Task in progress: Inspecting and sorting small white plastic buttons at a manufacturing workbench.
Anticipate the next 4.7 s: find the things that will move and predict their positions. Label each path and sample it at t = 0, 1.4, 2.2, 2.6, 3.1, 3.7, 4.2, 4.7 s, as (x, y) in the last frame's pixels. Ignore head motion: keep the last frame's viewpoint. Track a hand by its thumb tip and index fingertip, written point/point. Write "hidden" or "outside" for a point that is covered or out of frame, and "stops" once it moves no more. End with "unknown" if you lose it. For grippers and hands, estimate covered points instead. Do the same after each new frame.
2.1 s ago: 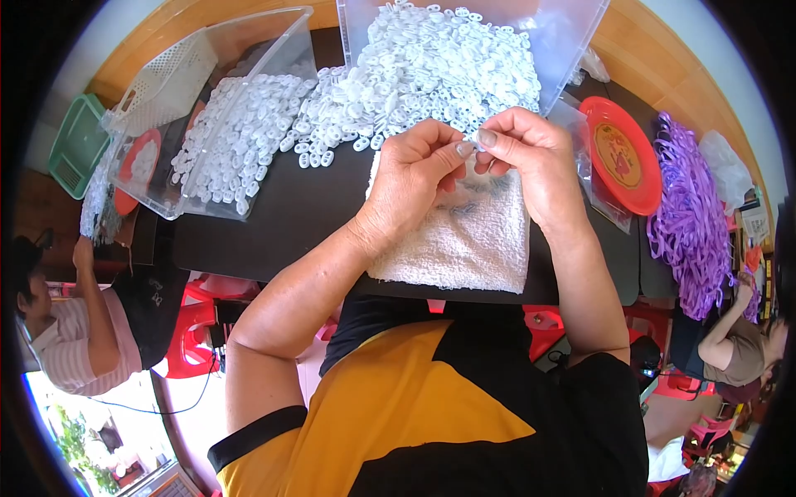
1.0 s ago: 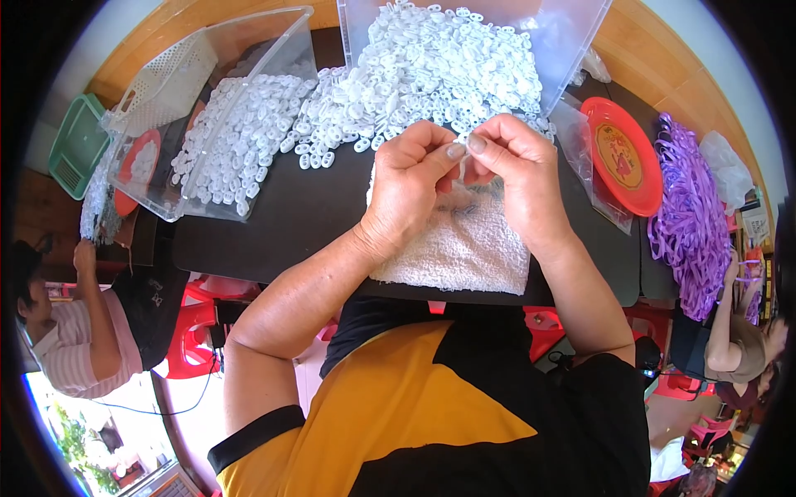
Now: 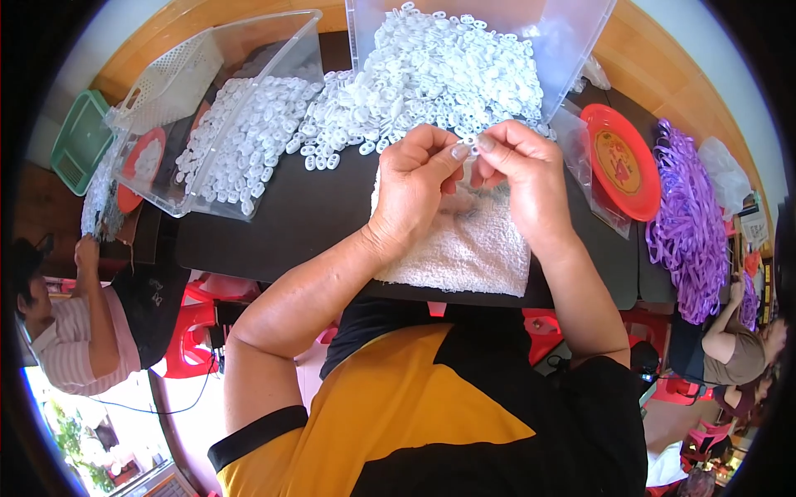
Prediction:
white oval plastic button: (471, 144) (496, 132) (475, 144) (507, 167) (479, 228) stops
right hand: (483, 137)/(475, 152) (503, 125)/(496, 126) (482, 137)/(476, 142) (511, 165)/(509, 166) (489, 154)/(472, 143) (507, 136)/(502, 134) (508, 135)/(508, 136) (511, 132)/(509, 132)

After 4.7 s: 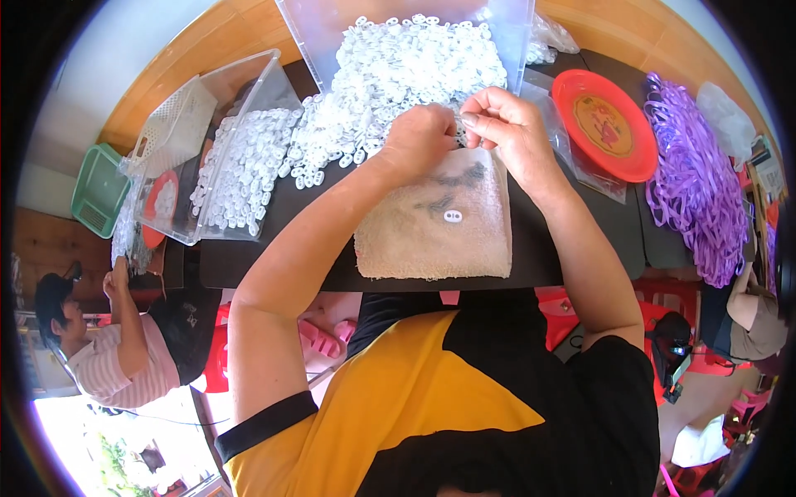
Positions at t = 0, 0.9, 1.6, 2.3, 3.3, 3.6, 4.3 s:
left hand: (447, 141)/(446, 140) (431, 142)/(439, 150) (429, 149)/(435, 151) (441, 151)/(440, 145) (435, 142)/(432, 149) (434, 143)/(431, 151) (434, 147)/(429, 155)
right hand: (467, 119)/(467, 119) (454, 140)/(457, 136) (452, 146)/(448, 141) (447, 141)/(448, 136) (450, 139)/(451, 132) (450, 140)/(451, 135) (447, 143)/(450, 139)

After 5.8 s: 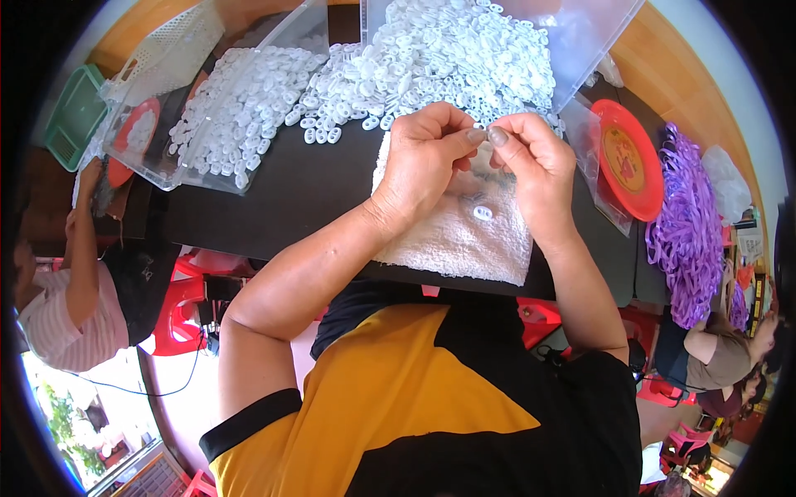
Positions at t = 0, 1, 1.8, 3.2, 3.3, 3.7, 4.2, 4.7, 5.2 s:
white oval plastic button: (483, 212) (483, 212) (483, 212) (479, 213) (479, 213) (525, 150) (499, 125) (490, 124) (495, 145)
left hand: (481, 133)/(477, 137) (480, 130)/(482, 140) (480, 131)/(475, 139) (479, 131)/(476, 138) (479, 132)/(476, 139) (478, 133)/(476, 142) (478, 127)/(474, 135) (487, 131)/(483, 131) (505, 166)/(493, 135)
right hand: (495, 133)/(493, 134) (512, 136)/(510, 130) (493, 129)/(492, 125) (493, 211)/(496, 210) (493, 212)/(496, 211) (523, 152)/(522, 157) (505, 122)/(498, 129) (505, 120)/(499, 129) (507, 133)/(499, 151)

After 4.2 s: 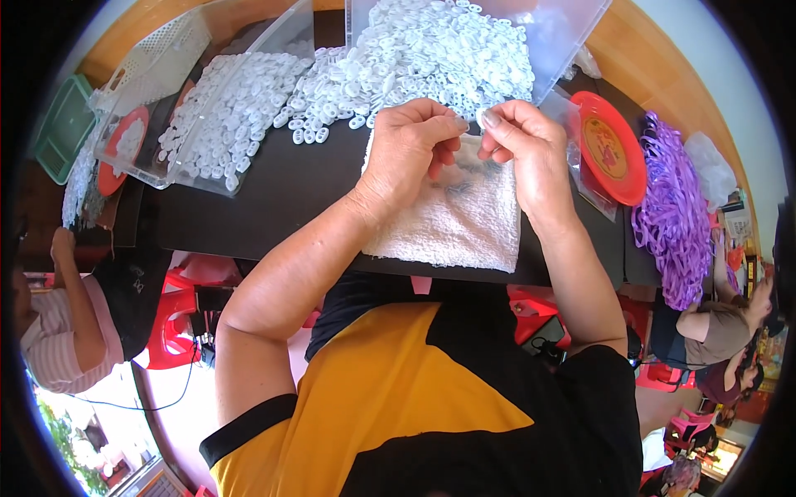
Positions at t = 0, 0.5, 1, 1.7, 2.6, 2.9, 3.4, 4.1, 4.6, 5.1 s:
white oval plastic button: (483, 118) (474, 118) (479, 137) (480, 148) hidden hidden hidden hidden hidden hidden
left hand: (462, 121)/(459, 129) (471, 124)/(467, 125) (490, 156)/(477, 128) (494, 160)/(485, 142) (208, 31)/(190, 24) (326, 68)/(326, 54) (438, 187)/(439, 178) (435, 177)/(436, 172) (447, 152)/(451, 167) (431, 118)/(430, 115)
right hand: (488, 115)/(482, 123) (488, 113)/(483, 122) (490, 124)/(484, 143) (491, 136)/(487, 160) (495, 123)/(487, 137) (486, 127)/(484, 132) (481, 137)/(480, 138) (477, 143)/(475, 141) (465, 164)/(461, 154) (475, 145)/(473, 145)

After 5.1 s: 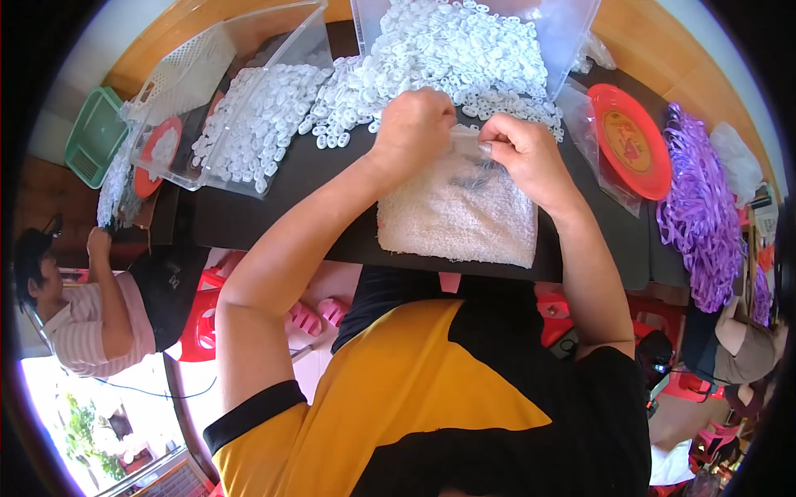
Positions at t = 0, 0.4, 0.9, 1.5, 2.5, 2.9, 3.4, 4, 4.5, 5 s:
small white plastic button: hidden hidden hidden (483, 130) (477, 132) (474, 134) (477, 128) (470, 132) (453, 120) (443, 113)
left hand: (450, 118)/(449, 115) (471, 128)/(468, 123) (473, 127)/(472, 123) (480, 132)/(478, 134) (472, 132)/(471, 136) (472, 130)/(470, 134) (472, 131)/(471, 137) (469, 134)/(468, 140) (451, 119)/(453, 127) (442, 112)/(442, 119)
right hand: (494, 143)/(492, 143) (508, 122)/(507, 119) (495, 136)/(497, 136) (490, 129)/(488, 126) (489, 132)/(492, 129) (483, 134)/(484, 135) (490, 129)/(492, 127) (481, 136)/(484, 134) (500, 109)/(497, 107) (484, 106)/(482, 102)

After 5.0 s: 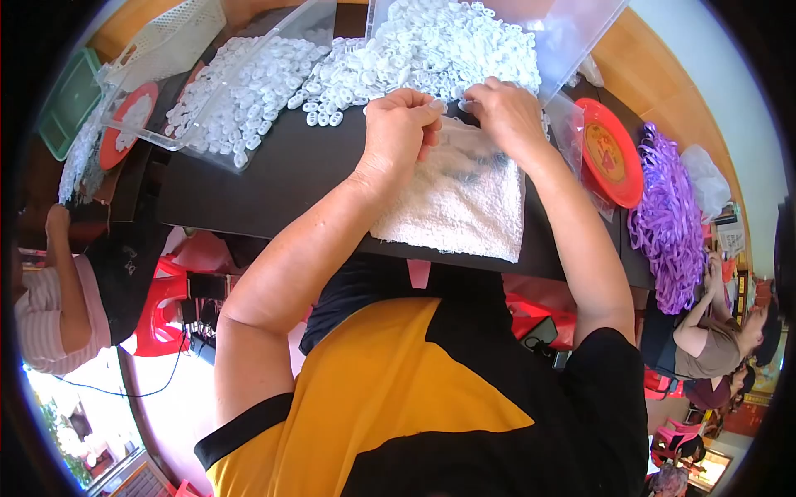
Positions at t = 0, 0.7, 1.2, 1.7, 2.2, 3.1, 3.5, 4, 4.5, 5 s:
small white plastic button: (442, 106) (443, 105) (443, 105) (444, 105) (445, 104) (448, 105) (440, 97) (426, 88) (425, 87) hidden
left hand: (441, 105)/(439, 111) (442, 106)/(440, 113) (442, 106)/(440, 111) (442, 106)/(441, 112) (444, 105)/(441, 111) (446, 105)/(444, 112) (438, 98)/(437, 104) (425, 89)/(424, 94) (424, 90)/(423, 95) unknown
right hand: (475, 105)/(473, 101) (482, 104)/(472, 96) (473, 106)/(461, 101) (471, 107)/(465, 102) (483, 112)/(474, 108) (484, 117)/(473, 107) (482, 134)/(474, 135) (445, 144)/(450, 143) (445, 141)/(448, 136) (488, 108)/(477, 98)

